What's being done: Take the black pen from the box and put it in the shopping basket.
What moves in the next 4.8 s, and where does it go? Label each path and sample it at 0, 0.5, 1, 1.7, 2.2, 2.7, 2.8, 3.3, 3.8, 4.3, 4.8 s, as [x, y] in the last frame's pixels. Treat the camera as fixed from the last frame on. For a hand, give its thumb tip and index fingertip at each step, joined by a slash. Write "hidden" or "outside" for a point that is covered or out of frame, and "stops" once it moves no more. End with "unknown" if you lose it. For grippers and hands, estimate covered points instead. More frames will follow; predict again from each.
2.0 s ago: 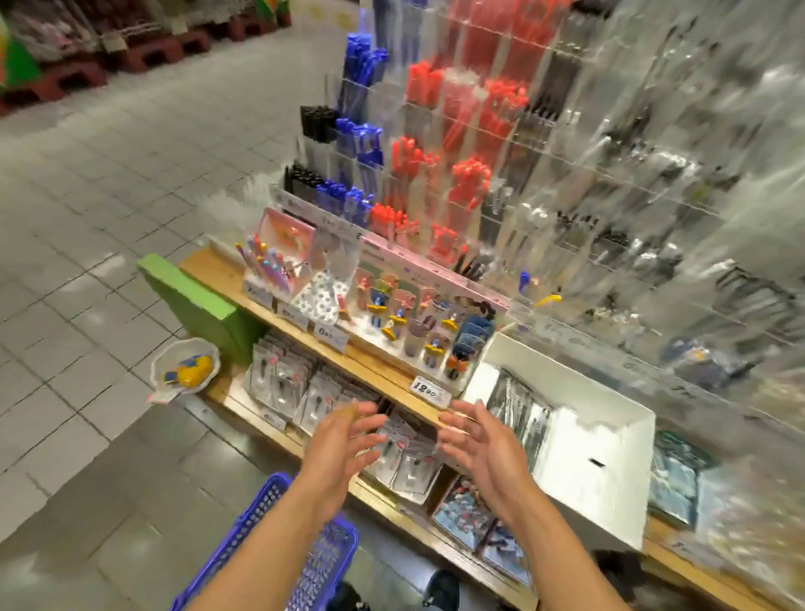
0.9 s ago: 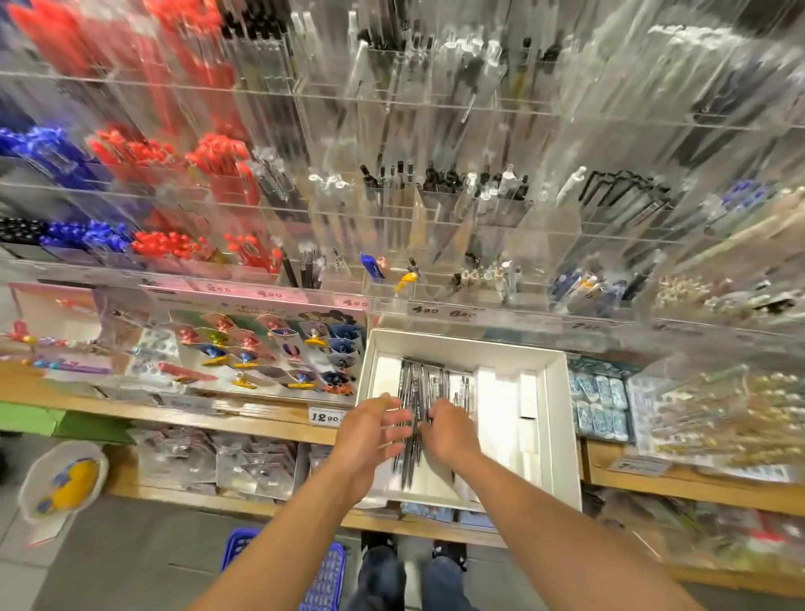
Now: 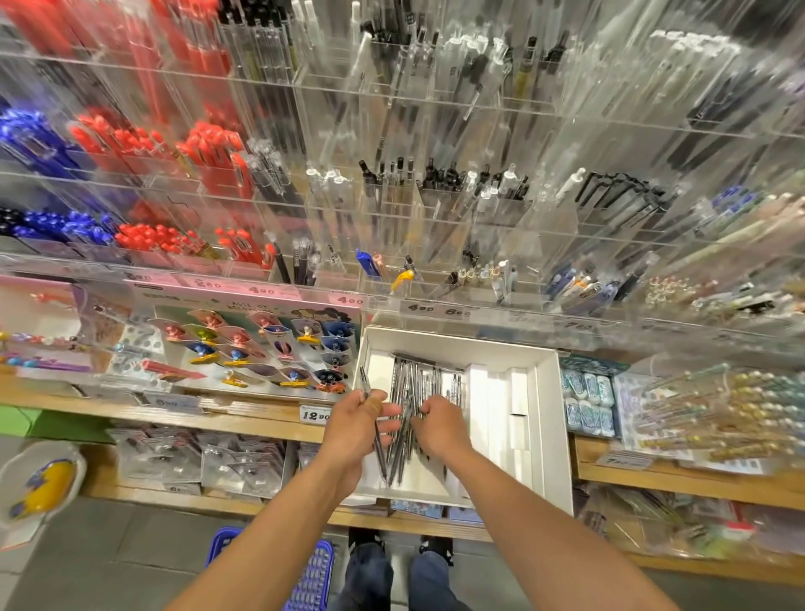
large bundle of black pens: [374, 426] [376, 426] [377, 424] [363, 426] [376, 443] [373, 440] [371, 441] [372, 438] [373, 437] [371, 435] [379, 430]
left hand: [375, 396]/[385, 394] [379, 396]/[388, 393] [390, 402]/[385, 397] [382, 403]/[381, 405] [416, 406]/[417, 422] [390, 408]/[396, 405] [387, 410]/[393, 406] [394, 411]/[395, 411] [393, 412]/[391, 411] [388, 414]/[391, 411] [408, 404]/[386, 400]
right hand: [417, 416]/[422, 410] [428, 438]/[436, 441] [393, 436]/[394, 440] [406, 412]/[406, 423] [404, 410]/[401, 401] [456, 442]/[455, 407] [456, 440]/[456, 404] [422, 421]/[434, 405] [401, 421]/[402, 415] [442, 448]/[434, 442] [410, 420]/[415, 414]

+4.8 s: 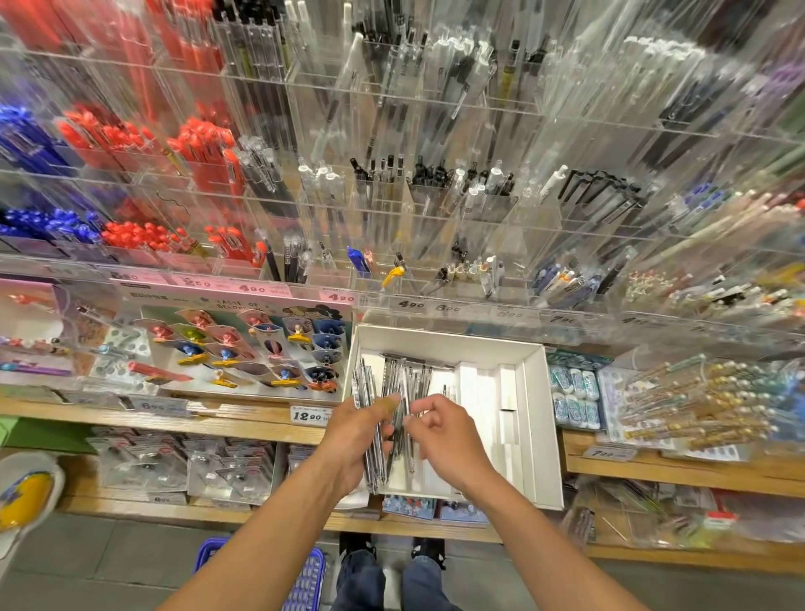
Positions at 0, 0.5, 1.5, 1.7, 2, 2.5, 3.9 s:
left hand: [400, 399]/[377, 397] [394, 405]/[375, 401] [406, 405]/[391, 410] [392, 404]/[392, 405] [387, 414]/[385, 404] [393, 407]/[386, 403] [387, 394]/[385, 396]
right hand: [403, 415]/[407, 408] [433, 434]/[441, 440] [383, 420]/[392, 419] [386, 418]/[390, 415] [413, 416]/[423, 405] [414, 421]/[424, 427] [408, 412]/[415, 401]

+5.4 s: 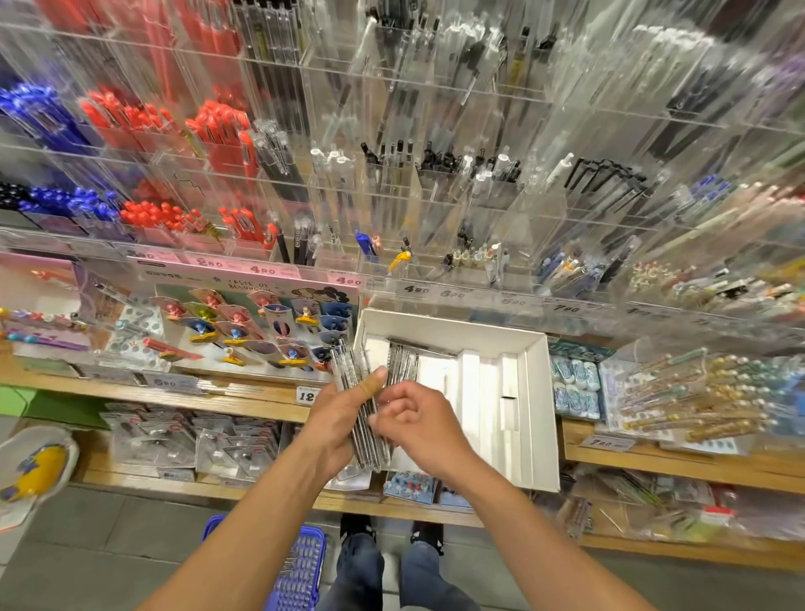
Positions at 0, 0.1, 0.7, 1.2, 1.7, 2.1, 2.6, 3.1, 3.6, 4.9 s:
large bundle of black pens: [358, 406] [358, 406] [347, 413] [347, 417] [360, 421] [352, 412] [352, 415] [365, 423] [341, 425] [366, 428]
left hand: [393, 374]/[381, 378] [393, 382]/[377, 384] [373, 397]/[371, 390] [373, 399]/[372, 396] [394, 399]/[370, 394] [376, 398]/[370, 391] [370, 400]/[375, 396] [393, 394]/[397, 395] [366, 410]/[361, 397] [391, 400]/[396, 402]
right hand: [368, 419]/[375, 401] [362, 419]/[372, 409] [406, 395]/[420, 403] [407, 391]/[414, 396] [361, 425]/[379, 414] [435, 401]/[432, 407] [420, 397]/[430, 391] [368, 412]/[375, 403] [423, 390]/[431, 383] [372, 412]/[378, 409]

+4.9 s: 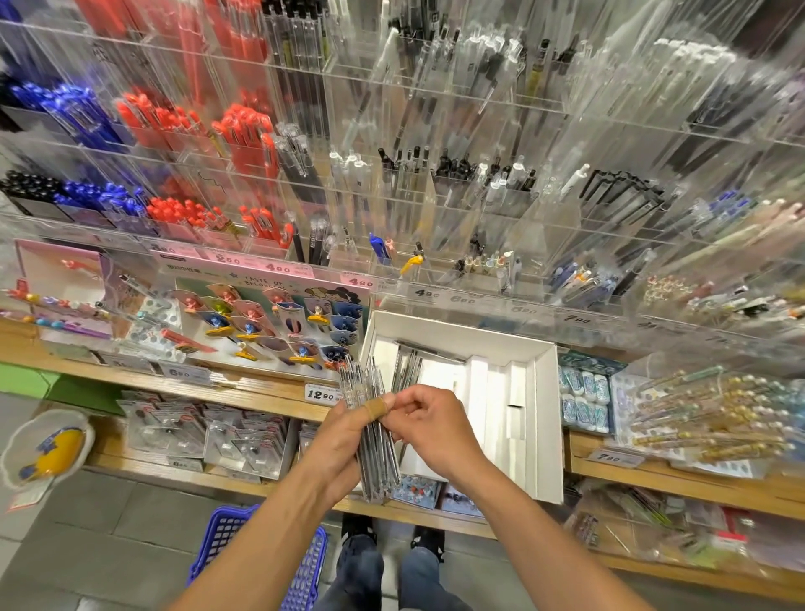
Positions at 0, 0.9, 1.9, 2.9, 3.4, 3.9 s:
large bundle of black pens: [371, 428] [347, 431] [358, 430] [330, 435] [342, 438] [334, 447]
small bunch of black pens: hidden [385, 377] [385, 377] [412, 392] [438, 401] [421, 385]
left hand: [397, 402]/[401, 404] [372, 420]/[367, 402] [385, 400]/[394, 401] [354, 413]/[359, 413] [369, 420]/[372, 415] [364, 428]/[366, 426]
right hand: [378, 413]/[383, 409] [417, 421]/[424, 415] [363, 416]/[370, 404] [414, 401]/[426, 391] [432, 394]/[426, 396] [424, 395]/[424, 397]

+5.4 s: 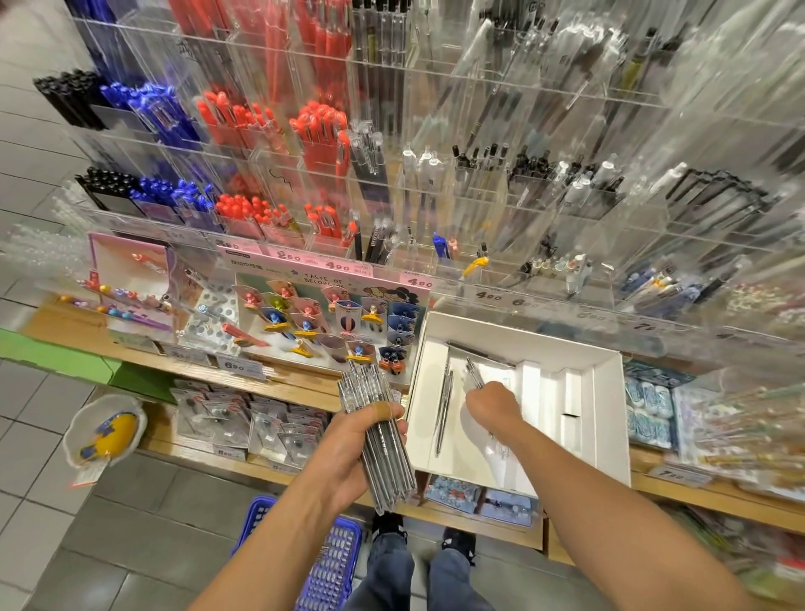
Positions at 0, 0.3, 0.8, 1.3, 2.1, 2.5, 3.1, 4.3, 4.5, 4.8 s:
large bundle of black pens: [377, 435] [390, 429] [390, 423] [384, 423] outside outside outside [299, 550] [299, 553] [302, 559]
small bunch of black pens: [482, 397] [473, 399] [464, 403] [494, 407] outside outside [292, 561] [301, 522] [301, 524] [304, 528]
left hand: [405, 415]/[408, 414] [419, 410]/[421, 409] [421, 405]/[422, 403] [413, 409]/[416, 405] outside outside outside [295, 549]/[274, 576] [301, 554]/[274, 581] [307, 574]/[286, 593]
right hand: [476, 401]/[476, 407] [462, 395]/[464, 400] [456, 409]/[462, 410] [471, 389]/[476, 402] outside outside [287, 572]/[288, 568] [313, 541]/[304, 514] [316, 546]/[306, 518] [323, 552]/[312, 523]

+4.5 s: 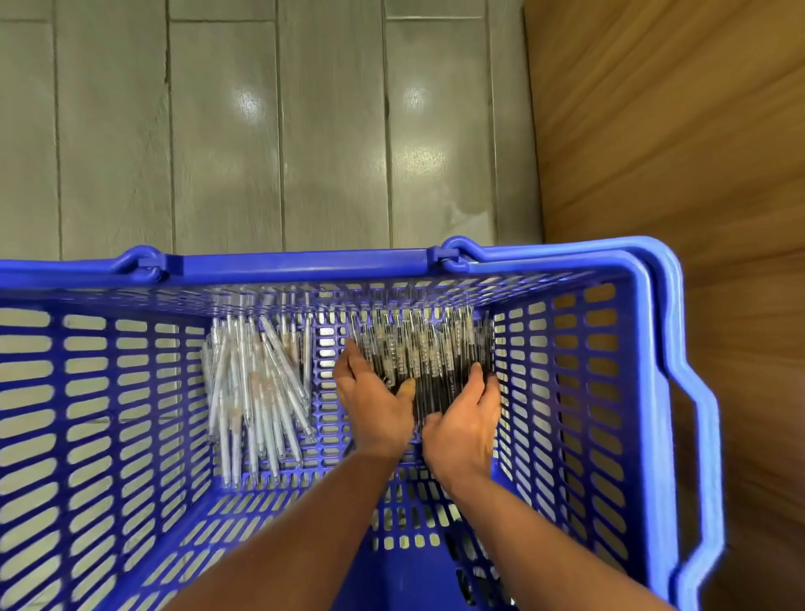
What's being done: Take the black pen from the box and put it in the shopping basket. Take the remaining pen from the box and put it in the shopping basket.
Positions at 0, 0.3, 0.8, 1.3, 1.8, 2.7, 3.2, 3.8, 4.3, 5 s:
large bundle of black pens: [398, 359] [389, 369] [395, 369] [406, 368] [404, 367] [406, 368] [423, 377] stops
small bunch of black pens: [463, 355] [459, 366] [458, 365] [467, 362] [463, 364] [462, 356] [499, 404] hidden hidden hidden
left hand: [409, 377]/[345, 338] [379, 409]/[333, 372] [348, 395]/[351, 381] [364, 378]/[360, 358] [356, 389]/[357, 375] [350, 385]/[349, 364] [292, 445]/[331, 436] unknown
right hand: [439, 412]/[482, 362] [434, 435]/[479, 382] [440, 432]/[474, 386] [451, 417]/[474, 381] [403, 423]/[422, 423] [449, 395]/[478, 377] [522, 508]/[536, 522] unknown

